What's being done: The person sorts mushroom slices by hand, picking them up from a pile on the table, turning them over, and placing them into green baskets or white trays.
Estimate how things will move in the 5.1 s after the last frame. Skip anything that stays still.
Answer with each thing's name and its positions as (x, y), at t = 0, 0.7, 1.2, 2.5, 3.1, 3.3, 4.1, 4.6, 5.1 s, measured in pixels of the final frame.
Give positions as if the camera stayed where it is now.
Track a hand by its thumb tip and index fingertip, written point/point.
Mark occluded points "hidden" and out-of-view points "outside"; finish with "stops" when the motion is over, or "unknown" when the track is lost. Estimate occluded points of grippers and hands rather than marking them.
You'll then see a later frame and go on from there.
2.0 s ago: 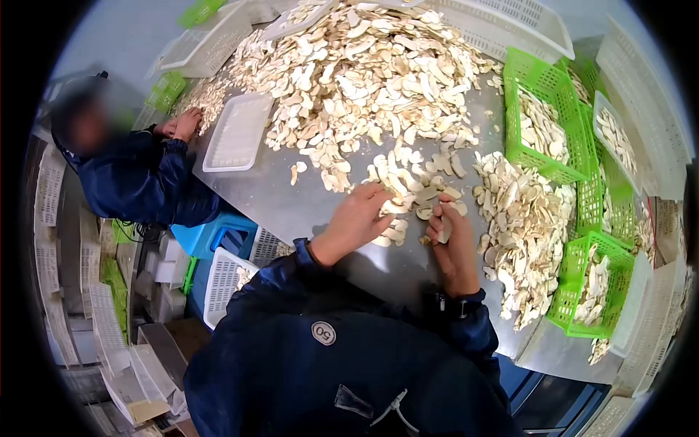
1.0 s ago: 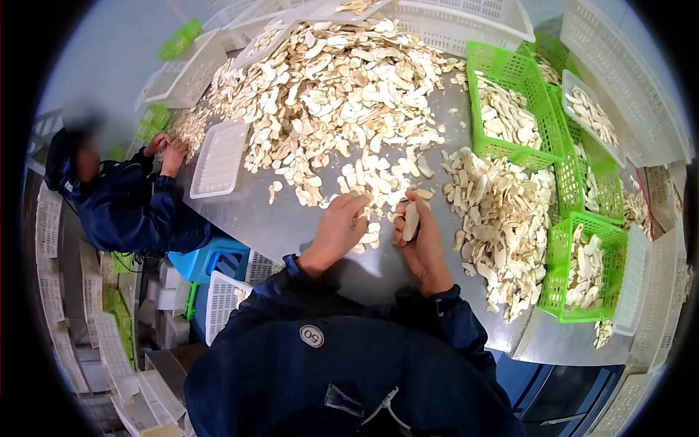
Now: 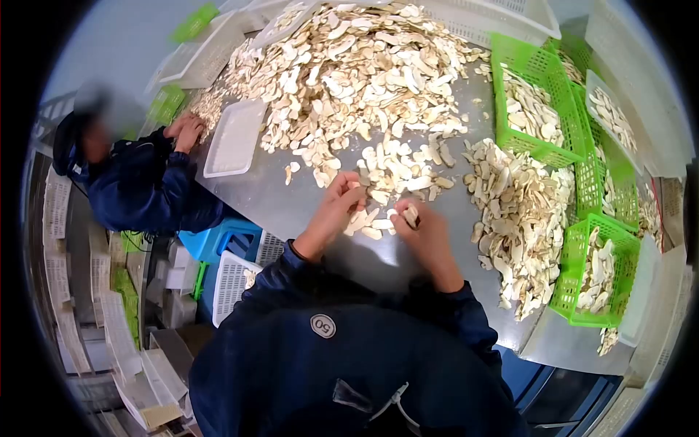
handful of mushroom slices: (411, 216) (398, 224) (422, 211) (462, 205) (459, 204) (458, 203) (472, 201) (464, 198) (483, 201)
bunch of small mushroom slices: (354, 186) (347, 217) (334, 216) (352, 208) hidden hidden hidden hidden (413, 184)
left hand: (364, 190)/(364, 179) (357, 219)/(356, 207) (346, 222)/(335, 206) (367, 189)/(373, 176) (388, 171)/(403, 163) (392, 174)/(401, 165) (432, 188)/(435, 178) (440, 159)/(436, 168) (437, 181)/(431, 188)
right hand: (396, 217)/(399, 210) (396, 231)/(401, 221) (411, 209)/(414, 204) (449, 196)/(447, 193) (445, 195)/(443, 193) (444, 195)/(442, 194) (457, 191)/(451, 190) (454, 197)/(446, 192) (469, 198)/(466, 191)

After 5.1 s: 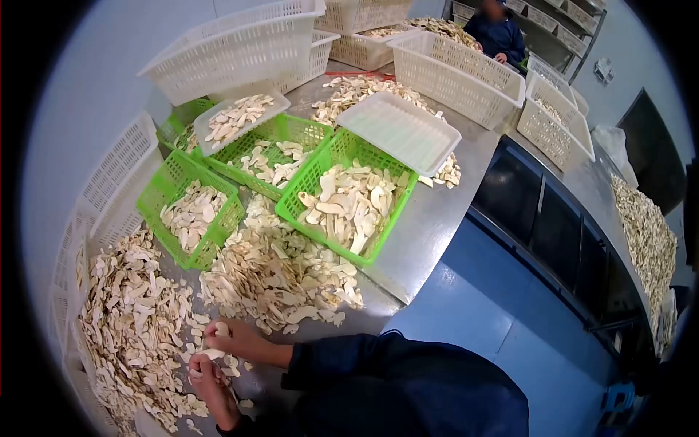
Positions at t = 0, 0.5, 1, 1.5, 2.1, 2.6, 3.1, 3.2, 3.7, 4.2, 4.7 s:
bunch of small mushroom slices: (197, 374) (205, 377) (204, 375) (207, 376) (204, 375) (208, 372) stops
long white mushroom slice: (212, 354) (209, 337) (209, 340) stops
left hand: (200, 355)/(204, 361) (207, 357)/(213, 363) (207, 359)/(203, 359) (211, 361)/(202, 360) (208, 362)/(203, 359) (216, 359)/(207, 354) (217, 358)/(212, 355) (216, 356)/(214, 354) (218, 358)/(206, 351) stops
right hand: (211, 343)/(211, 338) (211, 344)/(209, 332) (214, 350)/(207, 332) (213, 354)/(203, 331) (211, 344)/(208, 341) (211, 350)/(212, 348) (215, 343)/(221, 348) (218, 349)/(223, 352) (216, 349)/(212, 332) stops

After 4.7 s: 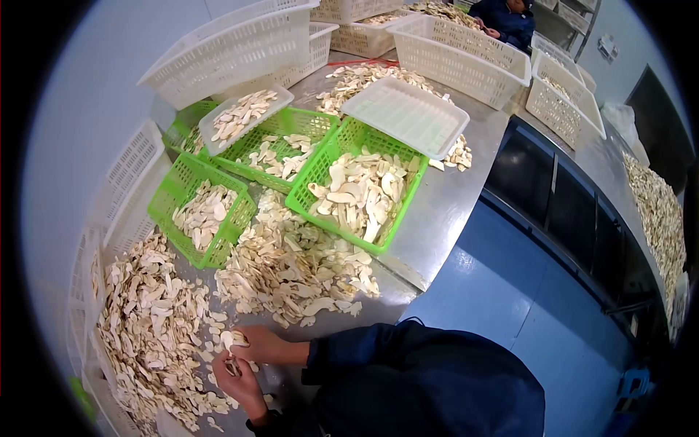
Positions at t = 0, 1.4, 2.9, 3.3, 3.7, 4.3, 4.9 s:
handful of mushroom slices: (239, 339) (238, 336) (234, 347) (240, 375) (238, 379) (239, 370) (239, 361)
bunch of small mushroom slices: (232, 367) (232, 370) (233, 386) hidden hidden hidden hidden
long white mushroom slice: (228, 340) (226, 339) (223, 352) (229, 381) (229, 387) hidden hidden
long white mushroom slice: (228, 346) (232, 348) (229, 352) (233, 384) (234, 388) hidden hidden
left hand: (237, 357)/(227, 353) (233, 358)/(236, 355) (235, 376)/(230, 368) (231, 396)/(239, 396) (237, 400)/(243, 396) (235, 387)/(244, 385) (238, 392)/(247, 396)
right hand: (235, 349)/(231, 330) (229, 345)/(220, 332) (228, 361)/(236, 359) (238, 388)/(245, 388) (238, 392)/(245, 392) (237, 383)/(243, 382) (233, 373)/(238, 373)

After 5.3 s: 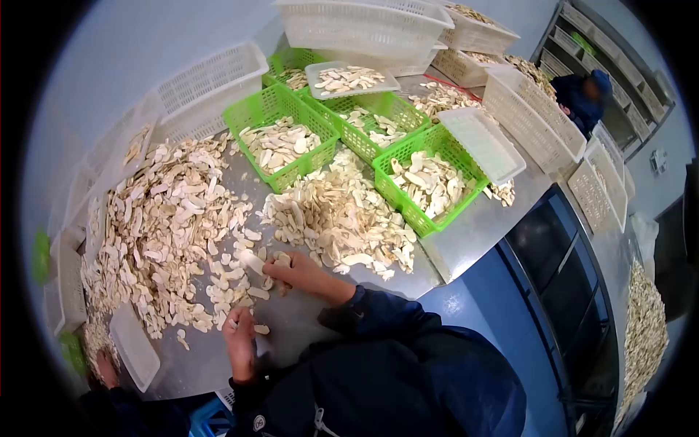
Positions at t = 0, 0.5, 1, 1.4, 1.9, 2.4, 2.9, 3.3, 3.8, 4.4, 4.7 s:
handful of mushroom slices: (281, 260) (489, 219) (457, 237) (428, 253) (388, 272) (256, 303) (282, 243) (282, 246) (281, 247) (289, 237) (287, 239)
bunch of small mushroom slices: (235, 324) (238, 322) (246, 320) (246, 319) (258, 305) (226, 309) (236, 238) hidden hidden hidden hidden
long white mushroom slice: (255, 262) (471, 193) (485, 192) (481, 202) (463, 227) stops
long white mushroom slice: (252, 265) (468, 197) (481, 194) (474, 202) (457, 234) stops
left hand: (246, 309)/(251, 316) (252, 308)/(255, 315) (259, 305)/(263, 311) (260, 305)/(264, 311) (237, 292)/(257, 281) (199, 302)/(214, 285) (231, 222)/(246, 223) (210, 235)/(212, 227) (233, 287)/(222, 275) (247, 274)/(241, 268) (246, 276)/(243, 271)
right hand: (267, 268)/(270, 275) (471, 212)/(467, 213) (488, 194)/(495, 195) (476, 208)/(484, 205) (373, 280)/(371, 277) (239, 286)/(236, 290) (268, 244)/(264, 245) (268, 249)/(265, 249) (267, 247)/(264, 247) (275, 237)/(273, 235) (273, 239)/(270, 238)

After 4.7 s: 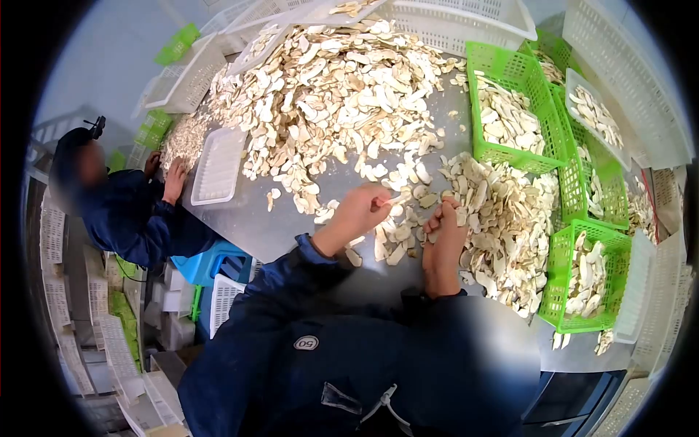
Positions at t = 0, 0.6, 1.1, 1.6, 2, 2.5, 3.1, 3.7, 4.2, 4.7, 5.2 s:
handful of mushroom slices: (458, 215) (433, 212) (432, 225) (432, 221) (437, 215) (441, 216) (488, 216) (468, 209) (472, 210) stops
left hand: (388, 207)/(389, 200) (390, 206)/(392, 199) (391, 215)/(391, 203) (394, 209)/(394, 191) (393, 190)/(398, 171) (385, 186)/(390, 168) (431, 190)/(439, 183) (431, 158)/(433, 150) (425, 180)/(428, 175) (437, 189)/(443, 180) (433, 198)/(439, 182)
right hand: (446, 203)/(443, 198) (419, 205)/(419, 197) (439, 200)/(434, 201) (440, 203)/(436, 196) (434, 203)/(430, 197) (440, 203)/(439, 194) (488, 201)/(488, 188) (476, 197)/(474, 187) (473, 197)/(476, 188) (476, 198)/(480, 186) (456, 202)/(472, 186)

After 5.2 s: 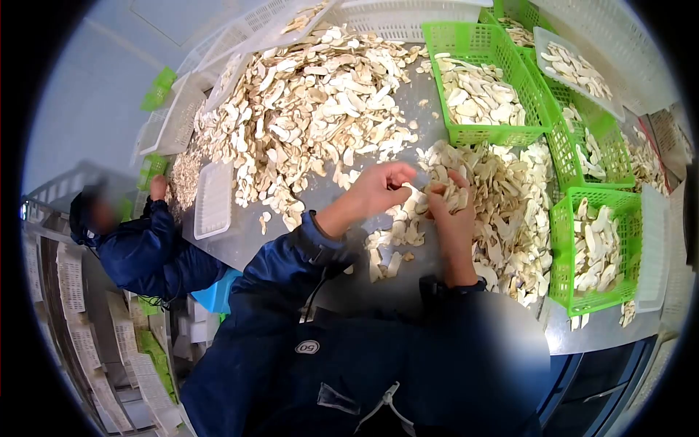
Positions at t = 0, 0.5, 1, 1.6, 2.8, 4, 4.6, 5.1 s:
handful of mushroom slices: (453, 196) (449, 197) (446, 198) (448, 198) (449, 200) (436, 202) (462, 226) (447, 246)
oblong pale mushroom slice: (414, 194) (423, 187) (423, 189) (426, 187) (419, 188) (407, 190) (433, 206) hidden
left hand: (408, 195)/(413, 177) (415, 196)/(418, 176) (414, 194)/(415, 174) (418, 194)/(419, 199) (411, 204)/(399, 213) (394, 204)/(393, 217) (385, 262)/(396, 246) (401, 249)/(423, 245)
right hand: (430, 195)/(447, 175) (426, 199)/(438, 178) (423, 200)/(436, 179) (425, 200)/(437, 178) (427, 203)/(436, 184) (412, 207)/(421, 187) (435, 226)/(444, 210) (455, 226)/(448, 202)

